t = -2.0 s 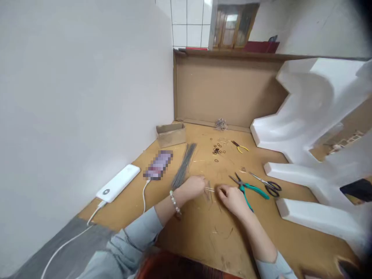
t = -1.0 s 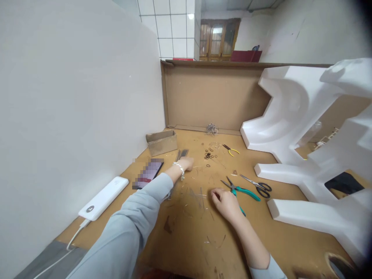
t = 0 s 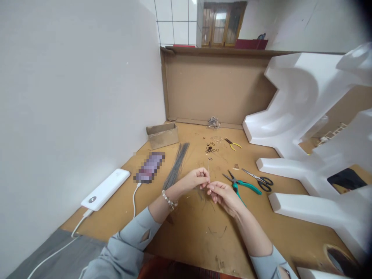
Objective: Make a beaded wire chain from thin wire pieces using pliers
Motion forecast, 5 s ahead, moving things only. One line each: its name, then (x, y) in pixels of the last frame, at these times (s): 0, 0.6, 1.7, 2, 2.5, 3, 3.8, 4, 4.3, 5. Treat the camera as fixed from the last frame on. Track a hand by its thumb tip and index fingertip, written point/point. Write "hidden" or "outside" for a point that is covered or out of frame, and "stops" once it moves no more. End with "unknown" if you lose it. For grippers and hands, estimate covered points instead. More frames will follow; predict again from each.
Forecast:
thin wire piece: (208, 174) (208, 177) (204, 178) (207, 180) (204, 181) (205, 177) (202, 186) (213, 175) (215, 173) (212, 174)
left hand: (211, 180)/(209, 180) (197, 172)/(203, 173) (199, 176)/(203, 180) (201, 178)/(206, 181) (194, 172)/(196, 173) (190, 169)/(191, 170) (198, 175)/(201, 175) (185, 161)/(187, 163) (194, 155)/(191, 153) (201, 161)/(201, 161)
right hand: (209, 186)/(207, 189) (217, 180)/(215, 176) (213, 181)/(207, 180) (212, 182)/(213, 185) (218, 178)/(219, 180) (220, 179)/(220, 181) (205, 190)/(202, 196) (213, 178)/(213, 186) (216, 175)/(217, 183) (215, 174)/(212, 175)

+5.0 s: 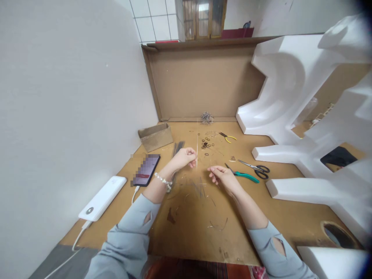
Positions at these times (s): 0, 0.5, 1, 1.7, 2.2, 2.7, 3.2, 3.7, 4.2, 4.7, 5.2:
thin wire piece: (208, 168) (198, 174) (199, 171) (202, 169) hidden hidden hidden hidden hidden hidden hidden
long thin wire: (197, 155) (194, 160) (196, 164) (198, 165) (192, 170) (189, 170) (188, 166) (193, 159) (192, 152) (184, 153) (182, 163)
left hand: (196, 157)/(196, 157) (196, 162)/(193, 163) (200, 164)/(199, 164) (198, 166)/(199, 169) (189, 160)/(189, 164) (187, 158)/(187, 162) (188, 159)/(189, 163) (196, 165)/(197, 169) (197, 165)/(199, 169) (196, 172)/(195, 175) (198, 175)/(198, 178)
right hand: (211, 168)/(208, 170) (201, 176)/(197, 178) (201, 176)/(198, 179) (204, 173)/(204, 177) (212, 173)/(210, 175) (200, 184)/(199, 186) (202, 182)/(201, 183) (199, 187)/(198, 187) (199, 188)/(198, 188) (203, 187)/(202, 191) (213, 184)/(210, 189)

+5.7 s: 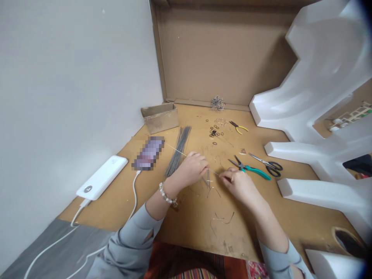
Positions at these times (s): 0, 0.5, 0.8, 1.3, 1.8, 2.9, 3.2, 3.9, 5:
green-handled pliers: (245, 168) (245, 168) (245, 168) (245, 168) (245, 168) (246, 171) (241, 170) (220, 168) (222, 169)
long thin wire: (187, 157) (189, 159) (181, 157) (212, 164) (214, 165) (210, 158) (209, 157) (212, 156) (214, 159)
left hand: (209, 168)/(205, 171) (208, 168)/(205, 171) (201, 163)/(199, 167) (211, 164)/(212, 166) (210, 165)/(212, 167) (206, 159)/(207, 162) (207, 157)/(206, 160) (205, 160)/(210, 160) (207, 162)/(213, 162)
right hand: (225, 177)/(220, 181) (225, 177)/(221, 181) (230, 175)/(226, 179) (218, 166)/(217, 166) (219, 168)/(216, 170) (251, 179)/(252, 169) (238, 178)/(236, 172) (222, 181)/(216, 171) (222, 180)/(215, 170)

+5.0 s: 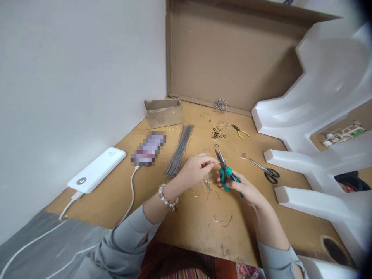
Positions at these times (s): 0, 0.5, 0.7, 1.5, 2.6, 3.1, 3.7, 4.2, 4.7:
long thin wire: (220, 162) (219, 162) (219, 163) (218, 162) (217, 163) (218, 162) (225, 159) (220, 160) (230, 155)
left hand: (212, 164)/(218, 164) (212, 164)/(218, 164) (212, 164)/(218, 164) (211, 164)/(217, 164) (211, 164)/(217, 165) (211, 164)/(217, 165) (213, 165)/(216, 166) (212, 163)/(212, 169) (215, 166)/(210, 172)
right hand: (226, 184)/(218, 173) (225, 183)/(220, 175) (225, 183)/(220, 175) (223, 182)/(220, 177) (222, 183)/(217, 175) (223, 182)/(218, 177) (224, 180)/(224, 179) (223, 178)/(223, 173) (228, 175)/(227, 171)

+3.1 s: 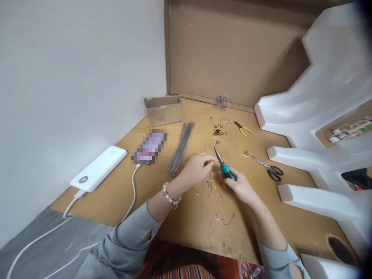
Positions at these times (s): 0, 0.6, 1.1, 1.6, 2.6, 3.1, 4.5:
green-handled pliers: (226, 170) (226, 169) (226, 168) (233, 165) (241, 167) (254, 168) (254, 168)
long thin wire: (219, 160) (226, 157) (221, 158) (232, 153) (208, 148) (222, 152) (230, 163)
left hand: (212, 162)/(218, 163) (215, 163)/(218, 164) (213, 161)/(213, 167) (216, 164)/(211, 170) (199, 142)/(201, 143) (204, 151)/(205, 150) (221, 165)/(229, 166)
right hand: (224, 180)/(220, 175) (226, 178)/(226, 177) (225, 176)/(225, 171) (230, 173)/(229, 169) (238, 171)/(244, 164) (239, 166)/(234, 160) (238, 170)/(233, 169)

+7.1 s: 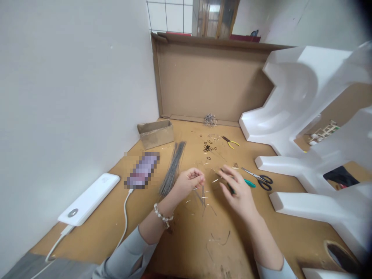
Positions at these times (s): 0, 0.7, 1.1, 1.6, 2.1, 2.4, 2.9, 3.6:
green-handled pliers: (237, 181) (236, 175) (205, 191) (203, 191) stops
long thin wire: (208, 165) (197, 153) (196, 165) (196, 166) (196, 166) (195, 167) (195, 165) (197, 168)
left hand: (206, 176)/(203, 177) (197, 168)/(196, 169) (192, 164)/(191, 166) (194, 167)/(194, 168) (194, 167)/(194, 168) (194, 167)/(194, 168) (192, 167)/(193, 168) (195, 170)/(195, 171)
right hand: (224, 184)/(221, 172) (237, 183)/(235, 175) (213, 196)/(205, 189) (212, 195)/(203, 191) (210, 196)/(203, 190) (208, 195)/(203, 191) (209, 195)/(200, 189) (209, 194)/(202, 188)

